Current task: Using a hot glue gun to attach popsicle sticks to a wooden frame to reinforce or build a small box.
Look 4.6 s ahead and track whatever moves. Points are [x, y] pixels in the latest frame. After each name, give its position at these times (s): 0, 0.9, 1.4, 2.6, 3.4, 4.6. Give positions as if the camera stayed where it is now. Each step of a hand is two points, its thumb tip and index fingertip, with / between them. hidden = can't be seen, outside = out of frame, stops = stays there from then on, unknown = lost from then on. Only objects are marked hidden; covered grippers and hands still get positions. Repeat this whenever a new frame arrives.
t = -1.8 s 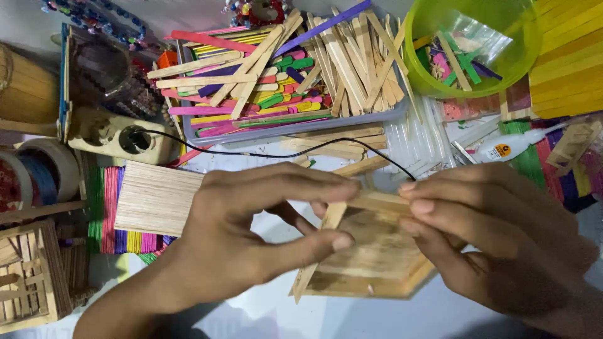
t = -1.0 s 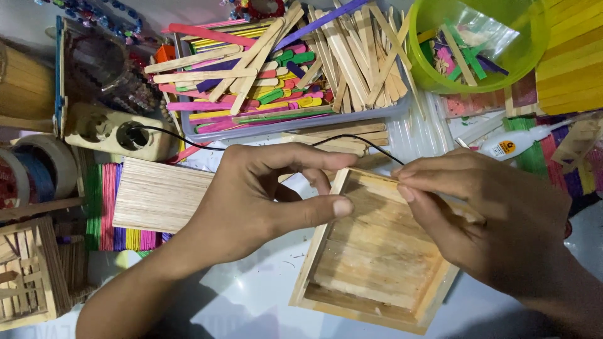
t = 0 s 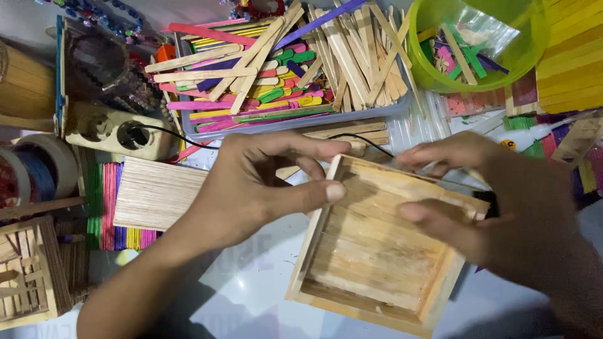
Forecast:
square popsicle-stick box: [382, 244] [303, 159] [320, 172] [342, 214] [341, 218] [337, 210]
black hot glue gun: hidden [368, 259] [532, 180] [387, 225] [381, 228] [393, 224]
left hand: [340, 193]/[344, 153] [215, 107]/[203, 53] [252, 129]/[247, 83] [321, 188]/[321, 140] [324, 192]/[330, 146] [304, 180]/[310, 134]
right hand: [401, 211]/[406, 158] [419, 225]/[388, 233] [491, 207]/[483, 167] [405, 226]/[412, 189] [407, 200]/[405, 193] [430, 213]/[429, 194]

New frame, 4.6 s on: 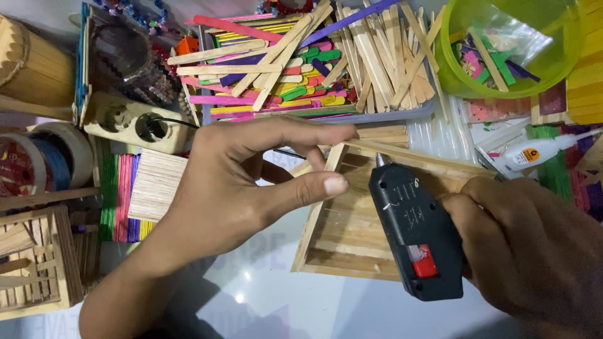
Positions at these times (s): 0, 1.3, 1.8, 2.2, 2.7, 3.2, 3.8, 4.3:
square popsicle-stick box: [372, 213] [371, 211] [370, 208] [365, 208] [361, 205] [355, 203] [300, 152] [336, 194]
black hot glue gun: [416, 229] [430, 232] [436, 231] [438, 231] [441, 231] [446, 232] [399, 275] hidden
left hand: [338, 180]/[346, 134] [334, 180]/[336, 134] [328, 178]/[330, 132] [319, 177]/[321, 129] [316, 175]/[316, 122] [306, 175]/[306, 117] [224, 110]/[210, 54] [284, 162]/[276, 104]
right hand: [456, 219]/[456, 200] [455, 222]/[468, 200] [457, 227]/[471, 199] [456, 223]/[474, 198] [453, 227]/[479, 200] [468, 228]/[468, 181] [448, 265]/[379, 231] [413, 270]/[421, 268]

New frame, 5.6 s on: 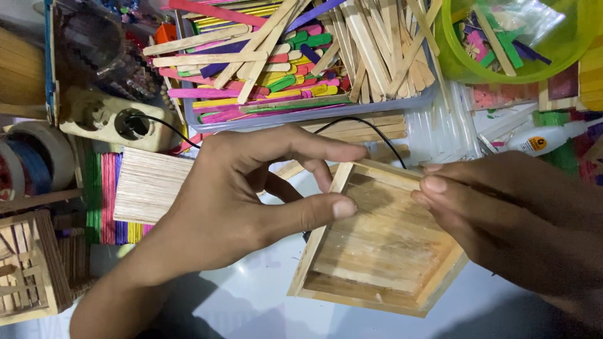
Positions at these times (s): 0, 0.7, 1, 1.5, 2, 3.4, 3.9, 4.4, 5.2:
left hand: [349, 206]/[359, 152] [349, 228]/[362, 173] [349, 228]/[362, 173] [333, 213]/[341, 135] [34, 51]/outside [369, 205]/[368, 140] [364, 202]/[366, 145] [356, 185]/[360, 132] [357, 191]/[359, 137]
right hand: [434, 221]/[424, 185] [476, 264]/[430, 209] [465, 258]/[431, 202] [458, 236]/[440, 189] [465, 228]/[447, 183] [456, 215]/[441, 174] [442, 209]/[430, 170] [453, 198]/[437, 179] [421, 200]/[418, 172]

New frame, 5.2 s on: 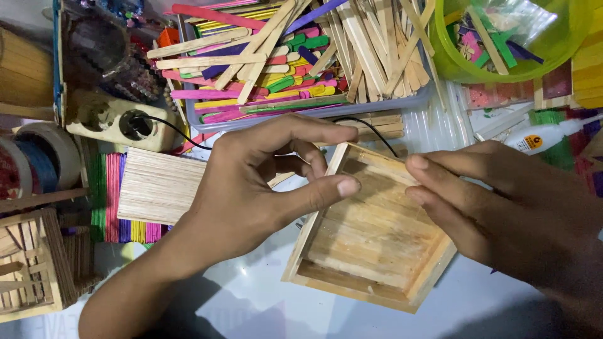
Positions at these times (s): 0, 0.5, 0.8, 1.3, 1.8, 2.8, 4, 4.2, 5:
square popsicle-stick box: [375, 229] [372, 231] [374, 232] [370, 234] [371, 233] [365, 220] [366, 216] [365, 211] [361, 210]
left hand: [351, 188]/[353, 136] [351, 190]/[353, 139] [350, 185]/[354, 135] [349, 187]/[352, 135] [336, 167]/[354, 128] [335, 154]/[347, 116] [334, 152]/[344, 120] [330, 150]/[340, 118] [329, 158]/[339, 124]
right hand: [416, 198]/[411, 170] [428, 191]/[417, 176] [431, 186]/[414, 164] [415, 189]/[412, 167] [415, 191]/[413, 162] [408, 180]/[403, 156] [408, 174]/[414, 145] [416, 170]/[420, 148] [412, 182]/[421, 171]

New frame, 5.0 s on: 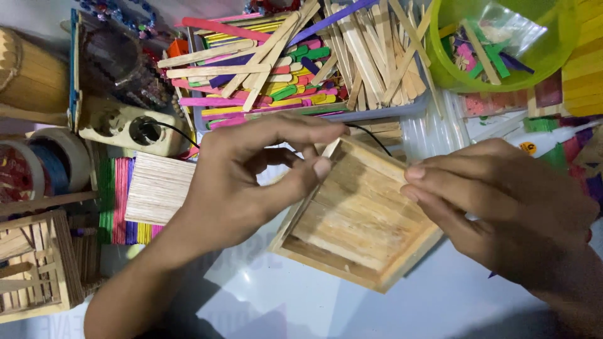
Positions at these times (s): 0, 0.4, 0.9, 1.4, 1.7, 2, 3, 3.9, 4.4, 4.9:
square popsicle-stick box: [358, 214] [404, 205] [397, 182] [394, 186] [369, 194] [360, 207] [373, 222] [366, 209] [365, 209] [368, 215]
left hand: [327, 164]/[338, 132] [342, 248]/[357, 238] [346, 295]/[368, 301] [356, 285]/[365, 283] [338, 190]/[344, 164] [329, 155]/[334, 126] [332, 163]/[332, 137] [320, 152]/[317, 127] stops
right hand: [408, 187]/[415, 177] [436, 222]/[454, 196] [449, 244]/[451, 250] [447, 232]/[451, 243] [412, 180]/[421, 165] [412, 175]/[404, 164] [408, 184]/[406, 163] [424, 163]/[424, 156] [425, 164]/[425, 158] [424, 172]/[426, 167]

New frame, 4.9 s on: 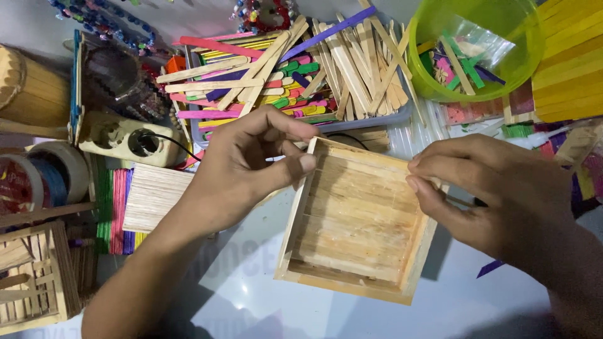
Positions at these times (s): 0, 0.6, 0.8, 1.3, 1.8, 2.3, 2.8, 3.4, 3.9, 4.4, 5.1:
square popsicle-stick box: [360, 219] [366, 245] [360, 245] [353, 233] [340, 222] [292, 173] [286, 158] [306, 241] [309, 256] [313, 255] [314, 255]
black hot glue gun: hidden hidden hidden hidden hidden [357, 268] [361, 283] [409, 238] [360, 233] [352, 231] [350, 231]
left hand: [312, 164]/[311, 138] [330, 185]/[332, 159] [328, 182]/[332, 156] [320, 167]/[328, 142] [296, 158]/[306, 135] [210, 102]/[208, 71] [209, 90]/[212, 63] [293, 160]/[309, 148] [319, 181]/[332, 168] [324, 185]/[334, 174] [324, 187]/[335, 175]
right hand: [411, 177]/[414, 173] [403, 211]/[395, 186] [403, 216]/[394, 187] [404, 203]/[397, 181] [488, 166]/[444, 126] [372, 242]/[344, 233] [400, 271]/[361, 253] [433, 253]/[424, 188] [420, 246]/[383, 202] [409, 237]/[383, 207] [407, 239]/[379, 205]

